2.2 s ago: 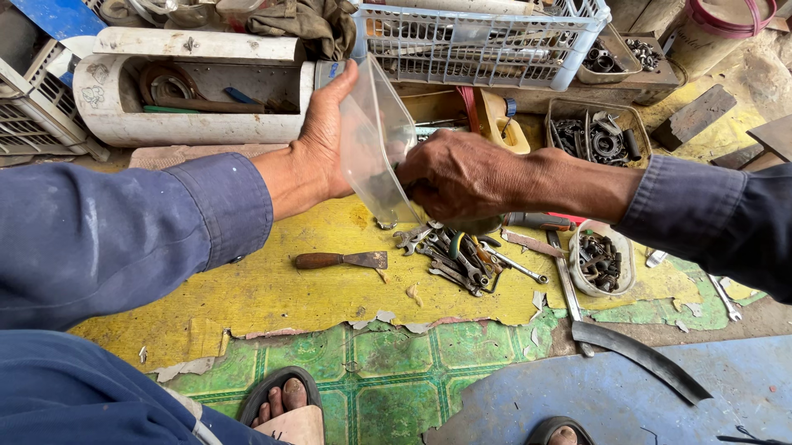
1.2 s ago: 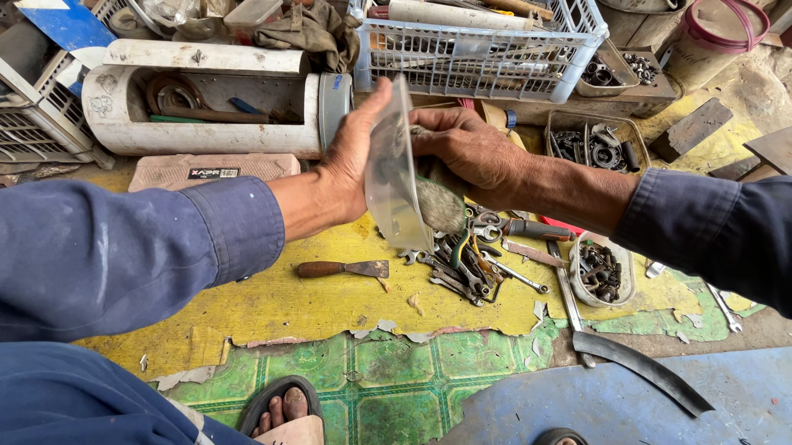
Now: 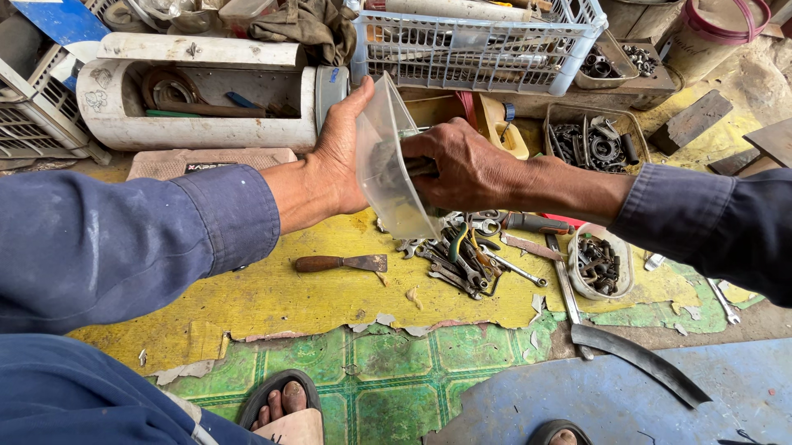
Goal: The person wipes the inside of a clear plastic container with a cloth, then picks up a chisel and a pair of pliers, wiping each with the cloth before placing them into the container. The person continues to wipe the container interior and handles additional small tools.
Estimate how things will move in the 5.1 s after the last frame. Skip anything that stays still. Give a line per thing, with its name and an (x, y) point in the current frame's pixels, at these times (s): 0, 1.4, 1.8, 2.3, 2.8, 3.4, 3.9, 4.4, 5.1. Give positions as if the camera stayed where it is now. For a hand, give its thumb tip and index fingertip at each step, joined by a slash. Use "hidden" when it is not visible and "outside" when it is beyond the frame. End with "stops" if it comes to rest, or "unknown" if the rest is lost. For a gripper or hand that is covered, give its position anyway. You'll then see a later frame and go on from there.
clear plastic container: (394, 161) (412, 172) (418, 189) (389, 167) (380, 161) (407, 179) (415, 173) (413, 164) (375, 132)
dirty olive cloth: (421, 179) (435, 172) (440, 196) (388, 198) (390, 183) (400, 175) (403, 167) (417, 144) (398, 195)
left hand: (367, 74)/(417, 113) (388, 95)/(423, 144) (420, 122)/(435, 155) (365, 116)/(386, 140) (358, 128)/(353, 149) (383, 126)/(359, 173) (392, 124)/(377, 164) (386, 127)/(377, 155) (344, 94)/(336, 136)
right hand: (407, 180)/(399, 173) (403, 143)/(397, 145) (407, 176)/(402, 173) (389, 213)/(373, 207) (394, 172)/(384, 174) (428, 174)/(397, 173) (426, 167)/(389, 155) (434, 153)/(449, 158) (426, 194)/(410, 202)

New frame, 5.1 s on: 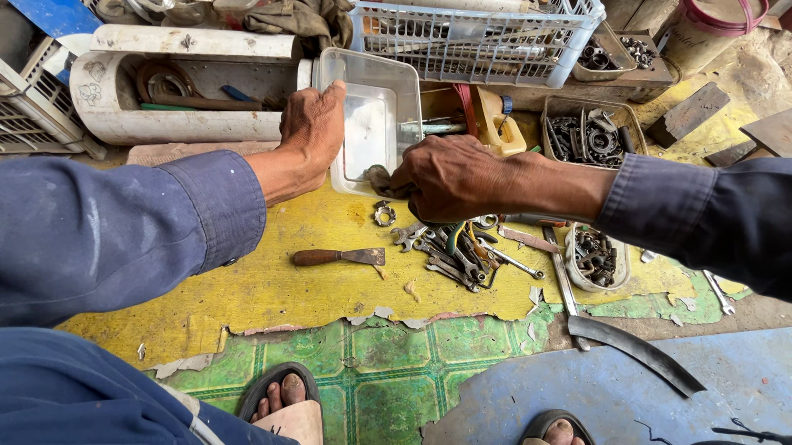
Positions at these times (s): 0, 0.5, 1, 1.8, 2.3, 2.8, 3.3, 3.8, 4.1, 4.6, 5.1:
clear plastic container: (372, 122) (385, 119) (385, 110) (379, 112) (357, 109) (360, 110) (372, 119) (388, 165) (383, 181) (385, 210) (391, 166)
dirty olive cloth: (396, 185) (389, 182) (420, 201) (419, 218) (435, 215) (438, 216) (429, 204) (451, 172) (452, 182) (425, 156) (427, 167)
left hand: (342, 83)/(334, 127) (355, 79)/(347, 118) (346, 71)/(354, 95) (343, 73)/(346, 89) (319, 66)/(316, 91) (322, 67)/(324, 89) (337, 82)/(334, 105) (365, 124)/(353, 157) (367, 152)/(364, 171) (372, 167)/(369, 189) (370, 126)/(356, 147)
right hand: (425, 185)/(409, 193) (404, 190)/(363, 181) (411, 169)/(392, 185) (403, 196)/(386, 194) (421, 193)/(403, 183) (419, 186)/(386, 175) (439, 188)/(398, 178) (453, 154)/(426, 149) (449, 162)/(413, 160) (425, 141)/(393, 121) (460, 150)/(455, 156)

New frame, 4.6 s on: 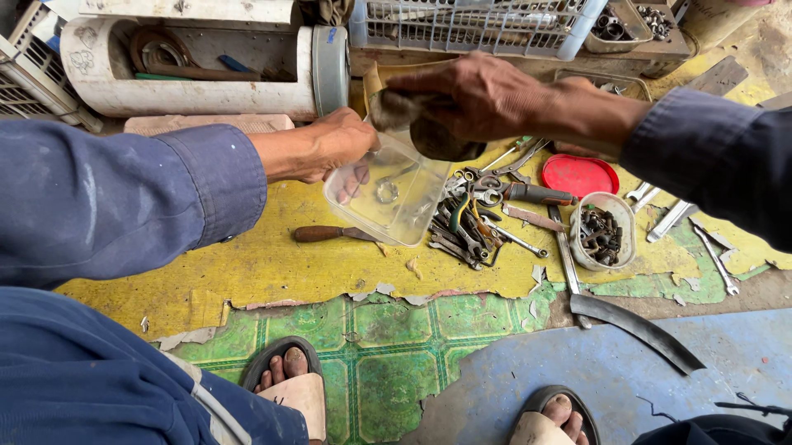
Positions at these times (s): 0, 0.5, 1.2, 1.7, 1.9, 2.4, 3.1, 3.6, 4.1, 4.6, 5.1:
clear plastic container: (387, 188) (395, 142) (373, 93) (355, 64) (368, 63) (395, 42) (395, 47) (401, 60) (403, 72) (393, 93) (371, 122)
dirty olive cloth: (429, 130) (430, 142) (406, 181) (435, 155) (433, 153) (460, 128) (444, 144) (452, 137) (455, 141) (464, 139) (437, 242)
left hand: (374, 143)/(371, 165) (373, 99)/(358, 122) (331, 62)/(334, 71) (306, 9)/(296, 13) outside/(306, 2) (384, 23)/(409, 9) (402, 37)/(408, 36) (413, 38)/(412, 46) (403, 45)/(394, 51) (387, 71)/(398, 92) (360, 122)/(363, 133)
right hand: (429, 114)/(396, 93) (465, 124)/(460, 132) (417, 181)/(407, 191) (414, 124)/(406, 139) (408, 111)/(404, 127) (428, 85)/(426, 99) (416, 123)/(425, 110) (425, 97)/(433, 80) (428, 98)/(428, 86) (450, 79)/(454, 86) (414, 195)/(413, 207)

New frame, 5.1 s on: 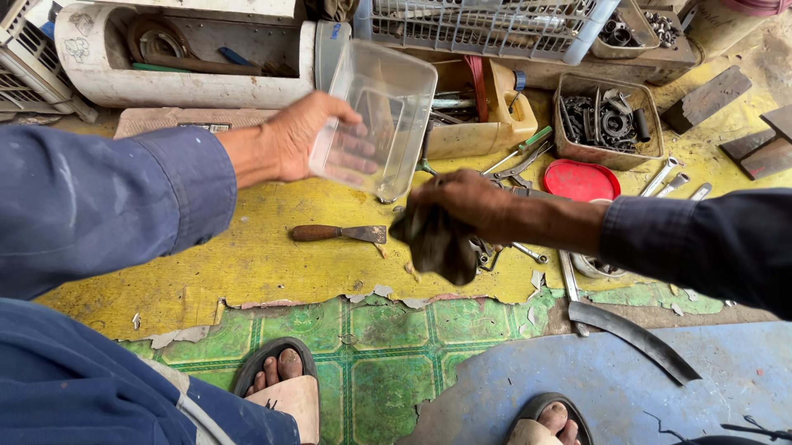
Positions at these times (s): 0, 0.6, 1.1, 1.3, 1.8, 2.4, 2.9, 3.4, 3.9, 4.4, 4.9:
clear plastic container: (374, 120) (320, 199) (299, 233) (295, 237) (289, 220) (295, 221) (324, 227) (266, 205) stops
dirty olive cloth: (436, 241) (414, 317) (404, 336) stops
wooden-handled flat chisel: (339, 232) (339, 232) (339, 232) (339, 232) (332, 234) (343, 172) (331, 223) (312, 232) (316, 215) (311, 213) (325, 193)
left hand: (360, 117)/(363, 129) (316, 190)/(292, 197) (315, 216)/(292, 217) (311, 221)/(293, 219) (309, 218)/(300, 213) (314, 217)/(309, 212) (278, 237)/(284, 216) (300, 244)/(299, 216) (300, 235)/(299, 218) (288, 220)/(285, 217) (315, 200)/(309, 198)
right hand: (414, 194)/(413, 205) (387, 288)/(384, 301) (394, 238)/(394, 246) (393, 238)/(391, 233) (371, 240)/(373, 234) (384, 193)/(388, 184) (367, 208)/(374, 213) (340, 225)/(328, 224) (401, 168)/(398, 172) (400, 176)/(394, 179) (391, 194)/(385, 193)

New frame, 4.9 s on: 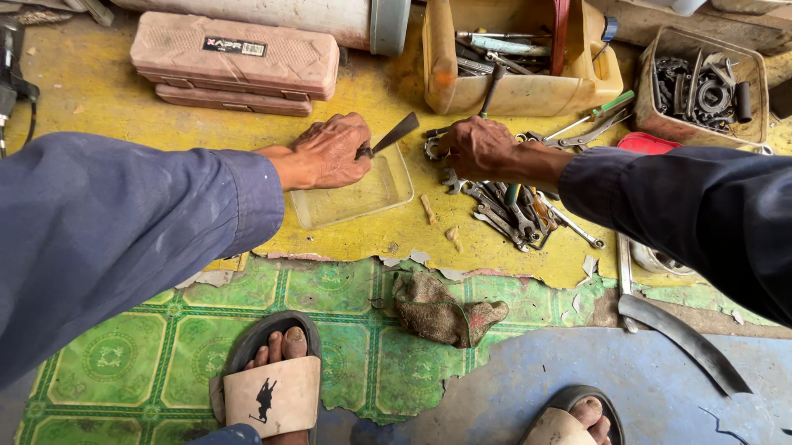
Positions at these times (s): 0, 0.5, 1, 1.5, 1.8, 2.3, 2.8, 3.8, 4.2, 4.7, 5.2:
dirty olive cloth: (443, 311) (443, 311) (443, 311) (443, 311) (443, 311) (443, 311) (443, 311) (443, 311) (443, 311) (443, 311) (474, 320)
wooden-handled flat chisel: (374, 150) (378, 106) (420, 60) (422, 72) (499, 21) (516, 32) (517, 44) (491, 75) stops
left hand: (363, 157)/(355, 152) (373, 123)/(362, 119) (393, 76)/(385, 79) (338, 103)/(335, 115) (314, 163)/(302, 156) (328, 136)/(338, 133) (324, 140)/(336, 137) (322, 141)/(322, 142) (347, 137)/(348, 133) (404, 157)/(403, 157) (532, 200)/(487, 209)
right hand: (444, 158)/(436, 155) (429, 101)/(431, 100) (472, 31)/(480, 39) (477, 45)/(473, 49) (550, 8)/(548, 18) (571, 15)/(562, 24) (563, 24)/(560, 28) (560, 51)/(570, 47) (509, 160)/(544, 183) (471, 300)/(474, 273) (491, 311)/(494, 307)

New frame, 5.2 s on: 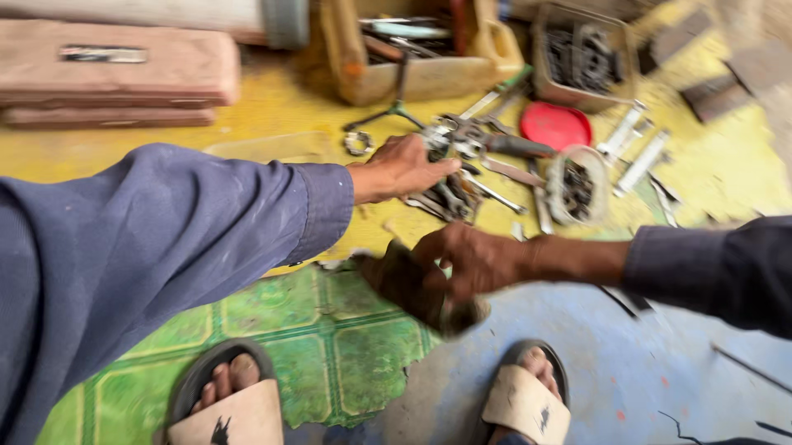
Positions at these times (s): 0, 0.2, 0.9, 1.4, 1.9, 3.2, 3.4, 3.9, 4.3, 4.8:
dirty olive cloth: (418, 290) (480, 245) (497, 114) (461, 85) (418, 69) (463, 50) (422, 98) (402, 118) (421, 72) (444, 54)
yellow and green handled pliers: (443, 158) (460, 174) (479, 67) (424, 21) (401, 3) (362, 43) (369, 56) (373, 47) (381, 72) (389, 79)
left hand: (449, 166)/(410, 183) (464, 161)/(447, 170) (476, 87)/(472, 116) (429, 35)/(421, 60) (402, 23)/(393, 46) (357, 11)/(376, 40) (370, 28)/(381, 58) (361, 27)/(368, 60) (391, 44)/(374, 74) (390, 46)/(388, 70)
right hand: (431, 276)/(434, 272) (486, 218)/(483, 222) (497, 61)/(493, 81) (487, 34)/(480, 62) (423, 1)/(400, 49) (472, 6)/(437, 33) (387, 61)/(397, 79) (394, 52)/(403, 93) (395, 17)/(392, 47) outside/(428, 43)

